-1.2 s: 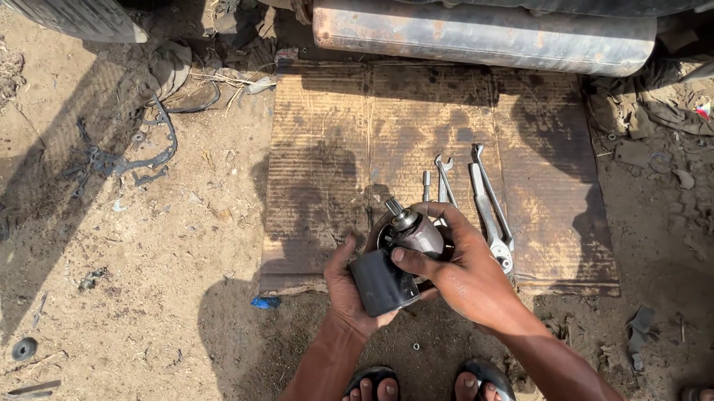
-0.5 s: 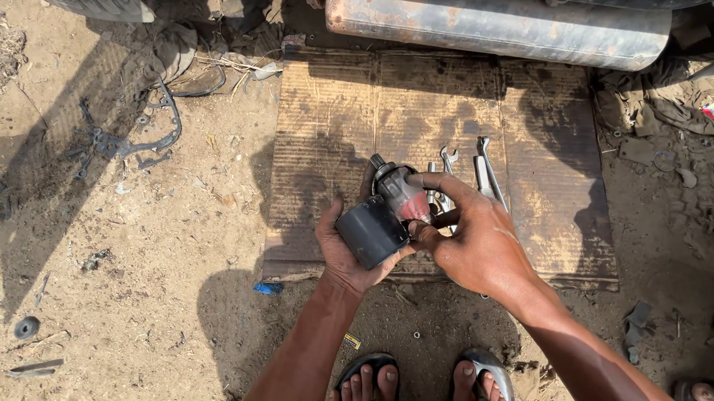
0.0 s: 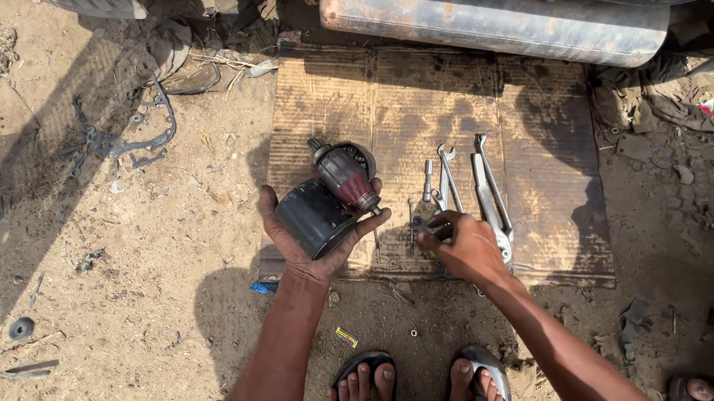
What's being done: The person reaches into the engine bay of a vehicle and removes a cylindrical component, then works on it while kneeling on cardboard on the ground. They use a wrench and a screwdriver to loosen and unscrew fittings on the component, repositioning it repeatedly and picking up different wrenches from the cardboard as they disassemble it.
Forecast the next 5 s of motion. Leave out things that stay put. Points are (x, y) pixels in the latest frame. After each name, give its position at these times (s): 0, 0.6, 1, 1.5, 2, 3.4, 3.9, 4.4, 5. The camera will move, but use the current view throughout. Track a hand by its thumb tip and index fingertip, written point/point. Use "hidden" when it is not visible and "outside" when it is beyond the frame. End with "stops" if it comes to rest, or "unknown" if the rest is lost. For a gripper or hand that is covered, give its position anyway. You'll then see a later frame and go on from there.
black starter motor housing with armature: (329, 203) (299, 208) (297, 218) (323, 217) (330, 220) (342, 240) (354, 243) (349, 240) (343, 237)
long silver ring spanner: (457, 243) (457, 243) (457, 243) hidden hidden (466, 238) (380, 231) (369, 235) (358, 234)
long thin bolts: (412, 227) (371, 212) (364, 203) (351, 187) (343, 209) (349, 231) hidden hidden hidden
left hand: (256, 191)/(343, 161) (223, 202)/(310, 170) (216, 212)/(304, 178) (250, 206)/(329, 189) (261, 201)/(332, 181) (268, 215)/(339, 191) (294, 212)/(349, 201) (292, 215)/(354, 204) (283, 217)/(361, 200)
right hand: (429, 242)/(433, 230) (386, 243)/(391, 233) (359, 245)/(375, 246) (364, 223)/(371, 206) (394, 218)/(393, 201) (471, 223)/(462, 235) (375, 233)/(370, 205) (368, 239)/(379, 215) (449, 196)/(454, 191)

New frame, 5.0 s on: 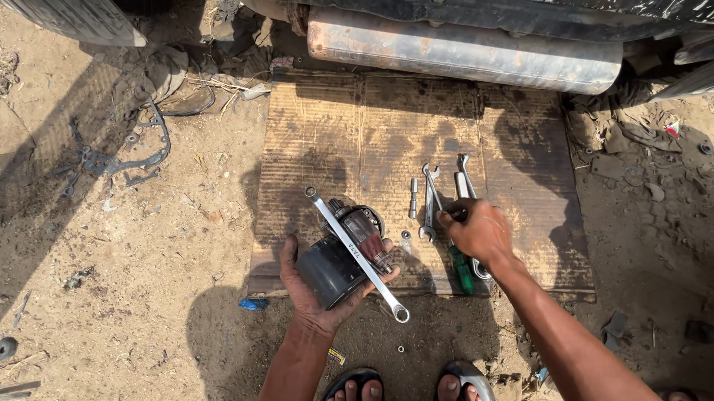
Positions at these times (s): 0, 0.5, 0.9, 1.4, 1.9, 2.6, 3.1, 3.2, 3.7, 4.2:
black starter motor housing with armature: (343, 258) (335, 259) (340, 258) (339, 260) (337, 256) (324, 262) (300, 277) (306, 273) (314, 264) (310, 263)
long silver ring spanner: (357, 255) (349, 253) (353, 251) (354, 254) (349, 249) (336, 258) (306, 278) (314, 272) (323, 259) (316, 262)
slim steel socket: (414, 197) (402, 185) (346, 167) (292, 233) (348, 209) (354, 208) (322, 229) (326, 221) (344, 221) (356, 222)
green-handled screwdriver: (454, 250) (454, 250) (454, 250) (454, 250) (459, 241) (491, 157) (538, 135) (547, 129) (540, 132) (540, 132)
chrome ratchet handle: (463, 192) (463, 192) (463, 192) (463, 192) (476, 215) (507, 151) (556, 129) (564, 131) (555, 131) (555, 131)
offset steel spanner: (469, 184) (469, 184) (469, 184) (469, 184) (482, 198) (512, 138) (562, 120) (570, 120) (564, 120) (564, 120)
short open-ended spanner: (430, 203) (430, 203) (430, 203) (430, 203) (430, 203) (430, 203) (430, 203) (430, 203) (493, 138) (564, 111)
left hand: (284, 240)/(359, 221) (272, 240)/(345, 219) (278, 238)/(351, 216) (281, 237)/(352, 221) (279, 234)/(352, 216) (266, 240)/(336, 226) (259, 244)/(320, 235) (259, 243)/(320, 234) (256, 244)/(319, 228) (277, 233)/(333, 227)
right hand: (444, 217)/(449, 212) (402, 210)/(419, 215) (399, 216)/(403, 210) (366, 256)/(379, 243) (463, 284)/(486, 238) (493, 176)/(504, 164) (533, 153)/(548, 151) (520, 157)/(538, 148) (453, 209)/(457, 203) (522, 160)/(522, 165)

